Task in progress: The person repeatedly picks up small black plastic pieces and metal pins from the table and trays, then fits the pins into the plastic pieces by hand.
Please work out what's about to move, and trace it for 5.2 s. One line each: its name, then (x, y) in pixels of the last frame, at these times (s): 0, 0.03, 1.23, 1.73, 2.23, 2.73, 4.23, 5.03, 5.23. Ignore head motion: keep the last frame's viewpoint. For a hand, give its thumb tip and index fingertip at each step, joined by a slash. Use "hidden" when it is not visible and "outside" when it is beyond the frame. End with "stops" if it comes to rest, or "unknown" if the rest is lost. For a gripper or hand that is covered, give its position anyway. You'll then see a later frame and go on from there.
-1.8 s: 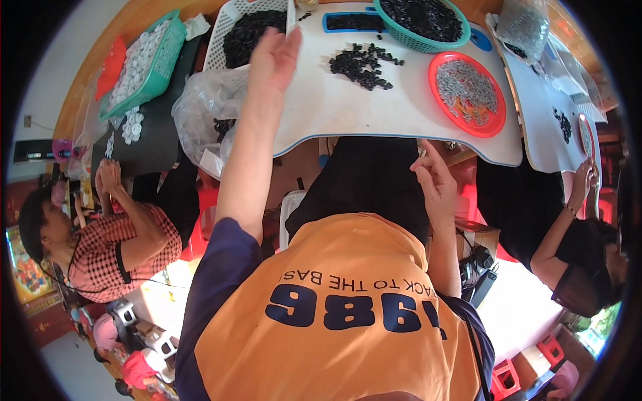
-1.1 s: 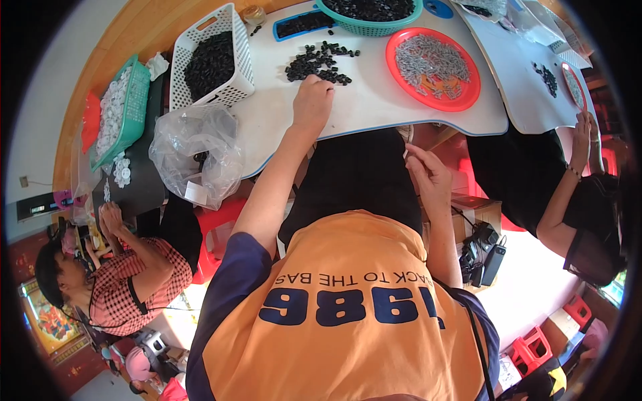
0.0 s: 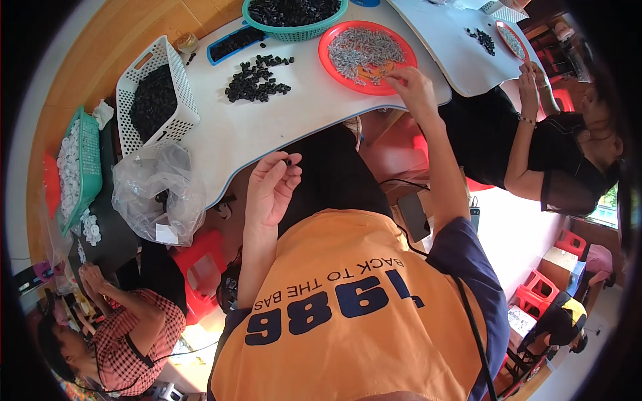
small black plastic piece: (288, 161) (289, 163) (283, 170) (279, 170) (280, 172) (297, 147) (335, 140) (324, 150) (324, 152)
small metal pin: hidden hidden hidden hidden hidden hidden (340, 136) (327, 143) (327, 145)
left hand: (274, 176)/(279, 166) (276, 179)/(280, 169) (272, 183)/(275, 175) (268, 181)/(272, 175) (269, 184)/(273, 178) (284, 157)/(292, 149) (324, 145)/(332, 146) (318, 162)/(321, 153) (316, 163)/(320, 157)
right hand: (388, 90)/(388, 84) (387, 86)/(387, 81) (367, 83)/(365, 80) (363, 87)/(363, 85) (362, 90)/(361, 87) (370, 70)/(362, 66) (342, 149)/(337, 132) (329, 159)/(329, 144) (328, 161)/(328, 147)

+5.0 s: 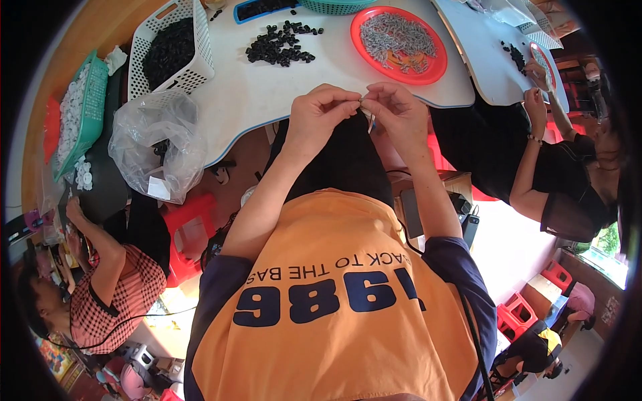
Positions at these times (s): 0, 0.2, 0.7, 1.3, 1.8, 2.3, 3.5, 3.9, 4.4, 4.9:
small black plastic piece: (358, 104) (357, 107) (327, 97) (298, 105) (267, 110) (228, 120) (275, 243) (197, 173) (176, 135) (196, 122)
small black plastic cap: hidden hidden hidden hidden hidden hidden hidden hidden (219, 70) (241, 81)
left hand: (349, 117)/(354, 108) (346, 117)/(352, 111) (318, 105)/(322, 99) (287, 112)/(291, 108) (256, 119)/(261, 115) (217, 130)/(223, 125) (266, 255)/(268, 244) (190, 188)/(192, 180) (168, 148)/(173, 145) (186, 137)/(190, 132)
right hand: (362, 116)/(364, 101) (359, 118)/(362, 103) (352, 125)/(347, 110) (382, 74)/(382, 62) (296, 70)/(295, 58) (247, 103)/(243, 96) (285, 256)/(279, 248) (205, 173)/(199, 163) (223, 87)/(223, 80) (240, 98)/(240, 90)

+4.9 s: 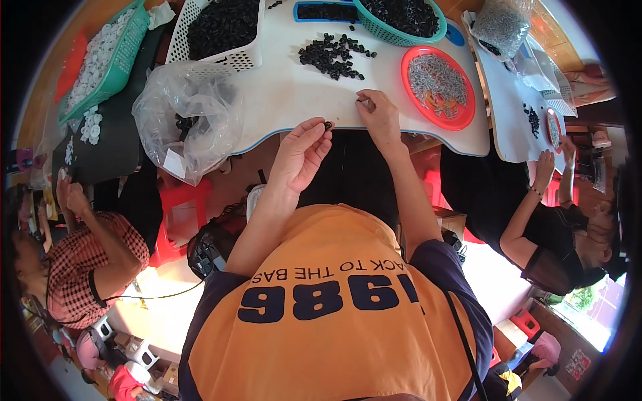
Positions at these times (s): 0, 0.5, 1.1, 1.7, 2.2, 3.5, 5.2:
small black plastic piece: (328, 125) (358, 131) (334, 127) (323, 134) (324, 134) (322, 149) hidden
small black plastic cap: (362, 99) (387, 108) (347, 125) (326, 135) (327, 134) (323, 148) hidden
left hand: (312, 136)/(315, 132) (341, 141)/(345, 140) (321, 138)/(325, 135) (310, 142)/(315, 137) (313, 144)/(317, 133) (313, 160)/(315, 154) (278, 18)/(290, 18)
right hand: (357, 114)/(358, 107) (385, 123)/(388, 113) (349, 137)/(347, 128) (328, 148)/(326, 140) (323, 151)/(324, 136) (318, 165)/(318, 151) (396, 158)/(394, 140)

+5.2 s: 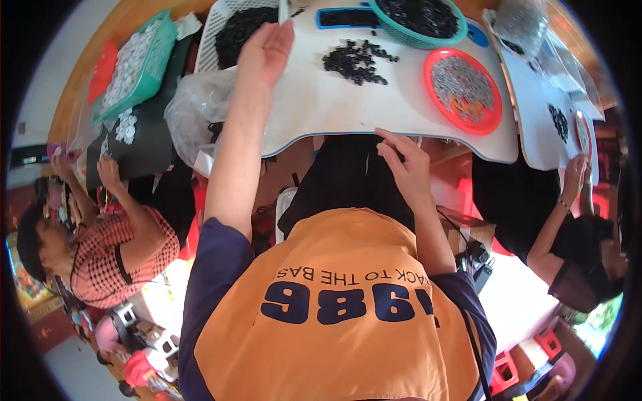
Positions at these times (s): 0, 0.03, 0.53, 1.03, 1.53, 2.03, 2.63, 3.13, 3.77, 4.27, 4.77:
small black plastic piece: hidden hidden hidden hidden (311, 111) (325, 130) (268, 137) (272, 147) (295, 120) (279, 99) (271, 113)
small black plastic cap: hidden hidden hidden hidden hidden hidden hidden hidden hidden (351, 40) (292, 102)
left hand: (264, 38)/(275, 36) (289, 42)/(298, 40) (408, 89)/(413, 85) (350, 117)/(351, 110) (300, 123)/(304, 116) (309, 139)/(316, 135) (257, 150)/(264, 144) (267, 161)/(267, 148) (285, 136)/(285, 127) (270, 114)/(271, 105) (262, 127)/(266, 118)
right hand: (379, 158)/(376, 141) (385, 155)/(383, 139) (437, 143)/(434, 133) (393, 62)/(393, 56) (375, 73)/(375, 69) (396, 87)/(394, 85) (297, 121)/(296, 118) (282, 152)/(278, 146) (303, 133)/(299, 119) (351, 50)/(352, 46) (293, 113)/(289, 106)

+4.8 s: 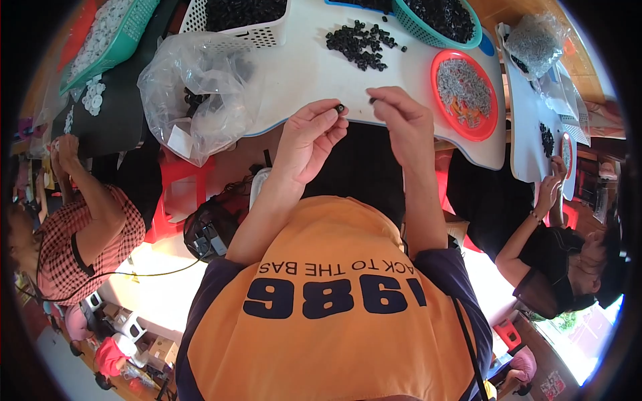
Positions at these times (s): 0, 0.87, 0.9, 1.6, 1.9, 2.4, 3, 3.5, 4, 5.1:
small black plastic piece: (340, 108) (372, 170) (370, 170) (365, 166) (362, 169) (357, 193) (387, 150) hidden hidden hidden
small black plastic cap: (372, 100) (378, 176) (376, 176) (367, 168) (364, 170) (358, 194) (387, 152) hidden hidden hidden
left hand: (322, 125)/(328, 112) (351, 186)/(359, 170) (350, 185)/(359, 169) (347, 174)/(353, 162) (344, 178)/(349, 167) (343, 200)/(350, 189) (367, 159)/(374, 152) (417, 107)/(419, 100) (415, 175)/(414, 161) (493, 207)/(493, 200)
right hand: (371, 116)/(365, 104) (375, 195)/(378, 183) (375, 195)/(378, 183) (366, 189)/(369, 177) (358, 193)/(362, 176) (351, 216)/(349, 198) (387, 201)/(395, 166) (467, 118)/(467, 107) (454, 99)/(460, 86) (530, 180)/(530, 176)

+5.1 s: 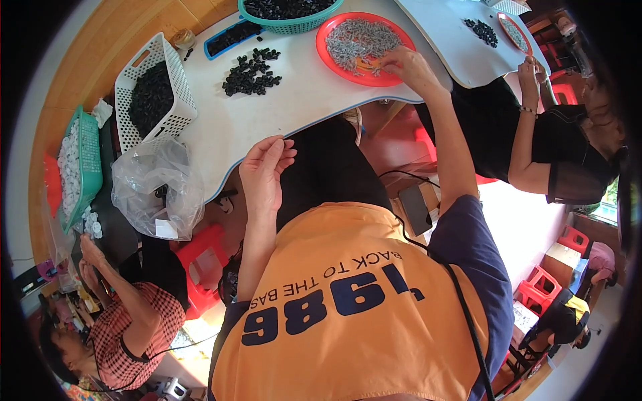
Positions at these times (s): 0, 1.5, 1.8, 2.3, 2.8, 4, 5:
small black plastic piece: hidden hidden hidden hidden (224, 172) (151, 173) (161, 192)
small black plastic cap: hidden hidden hidden hidden hidden (199, 74) (167, 187)
small metal pin: hidden hidden hidden (340, 60) (219, 172) hidden hidden
left hand: (274, 155)/(277, 148) (264, 162)/(267, 156) (267, 157)/(270, 152) (259, 161)/(261, 153) (227, 188)/(221, 177) (154, 186)/(152, 177) (161, 204)/(161, 195)
right hand: (387, 76)/(385, 72) (354, 70)/(348, 67) (352, 71)/(348, 66) (340, 76)/(341, 71) (225, 183)/(223, 176) (205, 83)/(205, 79) (173, 196)/(168, 190)

